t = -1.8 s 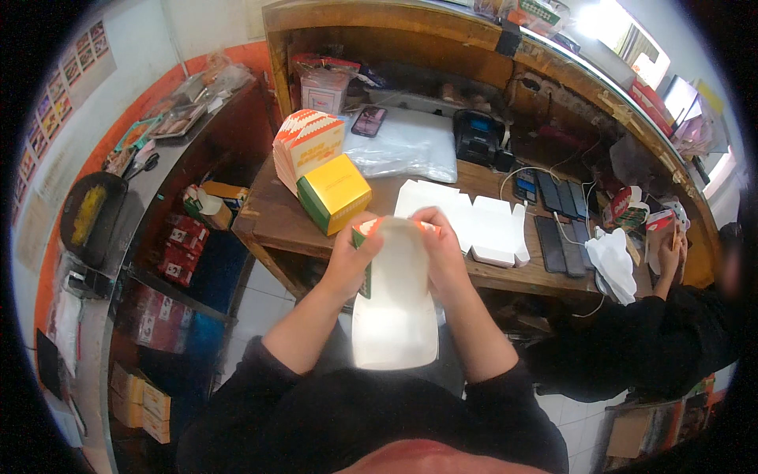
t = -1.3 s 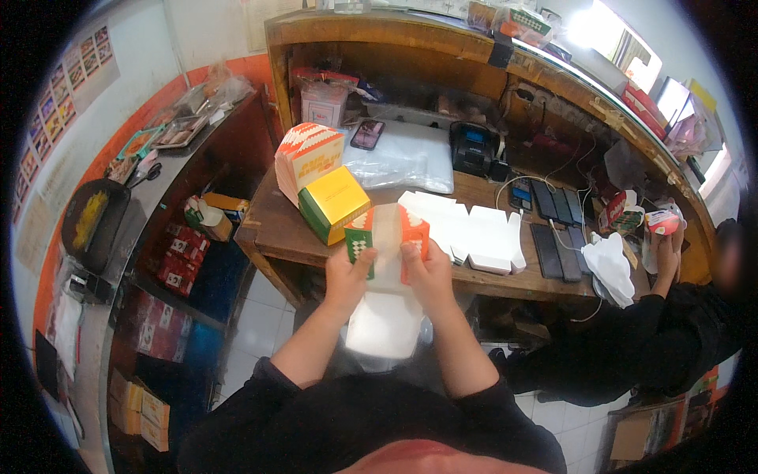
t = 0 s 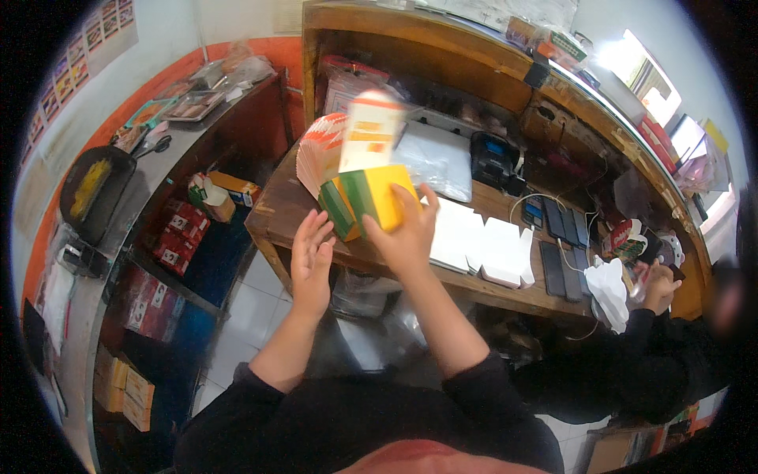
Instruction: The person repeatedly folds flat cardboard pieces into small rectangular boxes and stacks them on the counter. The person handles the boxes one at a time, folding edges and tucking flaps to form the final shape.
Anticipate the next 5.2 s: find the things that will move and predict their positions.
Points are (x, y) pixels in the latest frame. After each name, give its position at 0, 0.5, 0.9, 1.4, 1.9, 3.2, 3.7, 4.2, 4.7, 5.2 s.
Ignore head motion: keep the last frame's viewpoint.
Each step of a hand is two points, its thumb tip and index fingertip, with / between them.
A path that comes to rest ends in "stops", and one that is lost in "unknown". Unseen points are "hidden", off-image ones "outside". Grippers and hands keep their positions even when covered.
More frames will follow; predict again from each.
yellow, green and orange cardboard food box: (377, 178) (342, 181) (363, 187) (405, 225) (388, 212) (355, 180) (372, 180) stops
yellow, green and orange cardboard food box: (476, 241) (476, 241) (476, 241) (476, 241) (476, 241) (476, 241) (476, 241) (474, 233) (411, 311) (405, 322)
stack of nested folded food boxes: (328, 172) (328, 172) (328, 172) (328, 172) (328, 172) (331, 168) (343, 166) stops
left hand: (324, 244)/(315, 215) (297, 262)/(296, 246) (321, 272)/(322, 257) (366, 271)/(348, 238) (373, 238)/(374, 236) (341, 194)/(336, 181) (348, 205)/(338, 180) (322, 234)/(310, 212) (389, 322)/(385, 274) (387, 326)/(387, 318)
right hand: (370, 225)/(400, 190) (339, 217)/(352, 178) (432, 266)/(438, 236) (446, 255)/(447, 239) (380, 261)/(406, 209) (343, 190)/(350, 157) (423, 234)/(428, 208) (448, 253)/(445, 237) (430, 324)/(428, 308) (401, 339)/(402, 335)

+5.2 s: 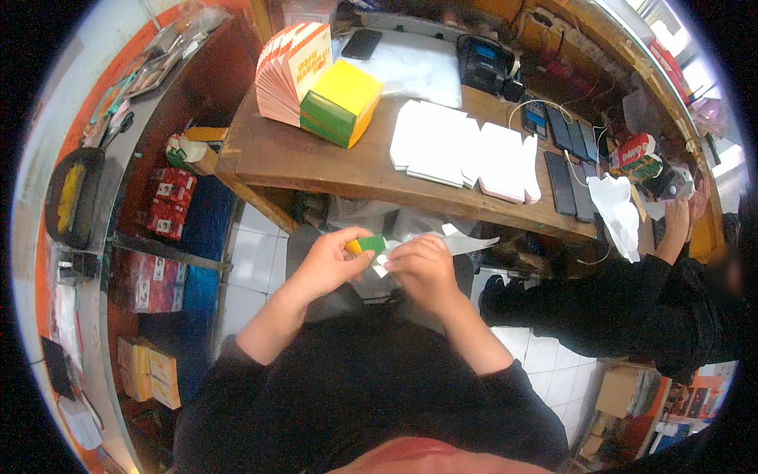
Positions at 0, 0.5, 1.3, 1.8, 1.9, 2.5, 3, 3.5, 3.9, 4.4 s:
yellow, green and orange cardboard food box: (388, 251) (390, 266) (361, 248) (371, 242) (381, 244) (418, 278) (383, 287) (384, 287) (386, 289) (371, 266)
left hand: (374, 256)/(374, 246) (377, 276)/(380, 261) (359, 251)/(363, 241) (361, 248)/(358, 242) (372, 251)/(372, 244) (401, 282)/(401, 270) (382, 284)/(379, 281) (385, 296)/(381, 288) (380, 291)/(380, 286) (376, 246)/(381, 252)
right hand: (392, 268)/(391, 265) (383, 269)/(382, 266) (371, 265)/(373, 248) (375, 262)/(381, 263) (376, 262)/(378, 264) (417, 283)/(417, 276) (407, 284)/(409, 279) (395, 294)/(391, 291) (398, 280)/(396, 271) (404, 260)/(398, 253)

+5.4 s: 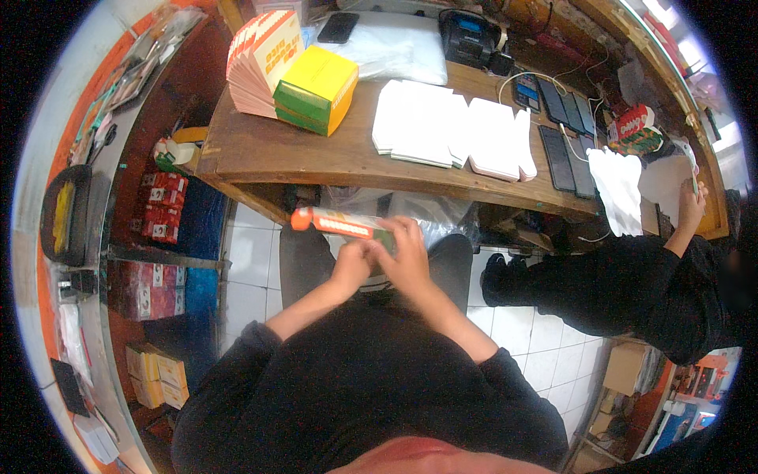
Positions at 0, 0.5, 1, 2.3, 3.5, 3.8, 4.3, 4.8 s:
yellow, green and orange cardboard food box: (353, 232) (385, 261) (361, 243) (394, 234) (391, 255) (392, 261) (364, 232) (384, 192)
left hand: (380, 248)/(381, 238) (353, 219)/(363, 225) (365, 221)/(367, 214) (371, 243)/(374, 240) (361, 284)/(355, 279) (355, 224)/(351, 215) (339, 147)/(341, 162) (355, 166)/(368, 176)
right hand: (372, 243)/(377, 224) (387, 233)/(384, 222) (377, 238)/(381, 239) (390, 249)/(389, 243) (374, 271)/(375, 241) (378, 197)/(376, 177) (372, 170)/(377, 170) (408, 177)/(414, 152)

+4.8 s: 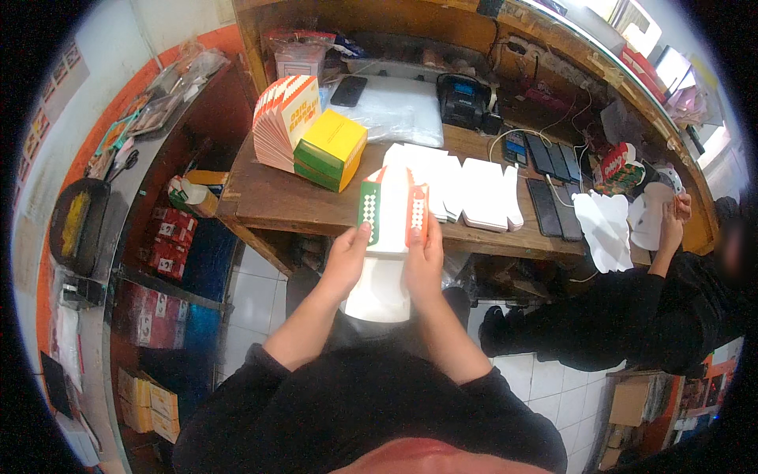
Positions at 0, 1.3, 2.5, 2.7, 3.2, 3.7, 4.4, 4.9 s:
yellow, green and orange cardboard food box: (387, 243) (321, 144) (331, 141) stops
yellow, green and orange cardboard food box: (457, 185) (457, 185) (457, 185) (445, 180) (425, 235) (373, 282) (378, 300) (357, 295)
left hand: (363, 220)/(374, 230) (293, 263)/(294, 248) (333, 282)/(337, 267) (334, 281)/(338, 266) (345, 273)/(340, 246) (355, 284)/(354, 273) (368, 315)/(369, 306) (353, 292)/(356, 286)
right hand: (409, 230)/(414, 209) (333, 162)/(330, 126) (422, 202)/(423, 201) (428, 192)/(422, 186) (417, 242)/(412, 225) (384, 302)/(373, 301) (374, 302)/(372, 288) (368, 302)/(374, 270)

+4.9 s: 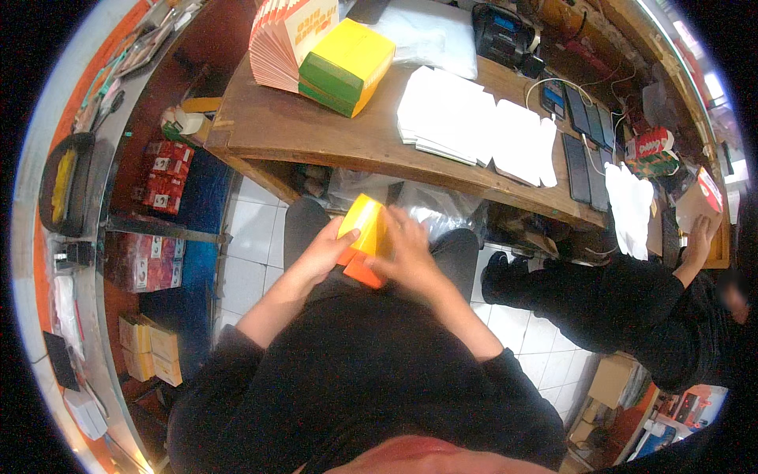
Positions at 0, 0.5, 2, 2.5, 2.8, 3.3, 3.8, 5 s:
yellow, green and orange cardboard food box: (367, 241) (370, 232) (422, 260) (388, 261) (381, 259) (379, 268) (378, 238) (369, 237)
left hand: (360, 233)/(364, 225) (366, 224)/(368, 220) (397, 252)/(395, 237) (376, 261)/(374, 254) (367, 260)/(363, 252) (373, 269)/(371, 260) (374, 268)/(372, 263) (379, 231)/(376, 232)
right hand: (377, 245)/(387, 209) (384, 230)/(388, 227) (426, 255)/(429, 248) (408, 260)/(410, 248) (398, 258)/(399, 250) (391, 274)/(386, 273) (408, 235)/(410, 230) (390, 240)/(391, 244)

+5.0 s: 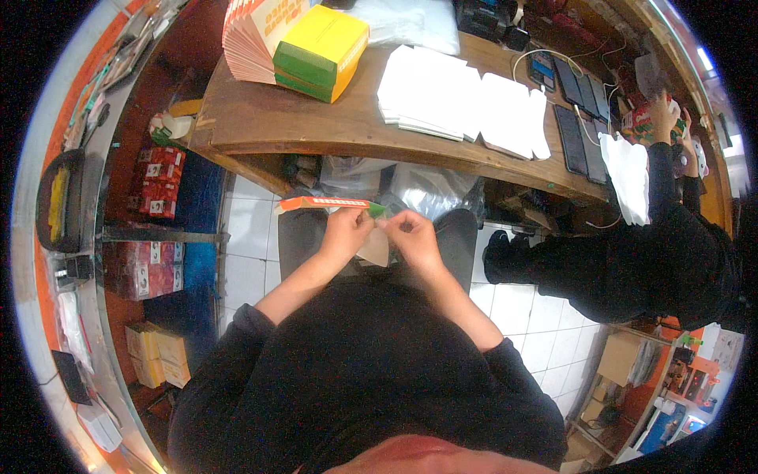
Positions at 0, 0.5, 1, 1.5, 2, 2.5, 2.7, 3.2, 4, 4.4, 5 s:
yellow, green and orange cardboard food box: (355, 223) (353, 223) (376, 238) (379, 232) (368, 215) (359, 207) (358, 207) (365, 212) (386, 216) (390, 207) (386, 211)
left hand: (369, 216)/(367, 217) (378, 227)/(379, 214) (346, 200)/(364, 209) (361, 218)/(370, 211) (357, 207)/(358, 203) (367, 209)/(366, 194) (366, 211)/(365, 196) (332, 198)/(346, 202) (358, 215)/(361, 222) (366, 222)/(366, 221) (364, 243)/(374, 231)
right hand: (381, 224)/(383, 229) (374, 225)/(377, 212) (382, 212)/(373, 202) (387, 213)/(396, 211) (380, 215)/(387, 214) (369, 208)/(371, 211) (367, 210)/(371, 211) (387, 205)/(389, 189) (384, 219)/(387, 210) (382, 226)/(384, 221) (383, 239)/(377, 234)

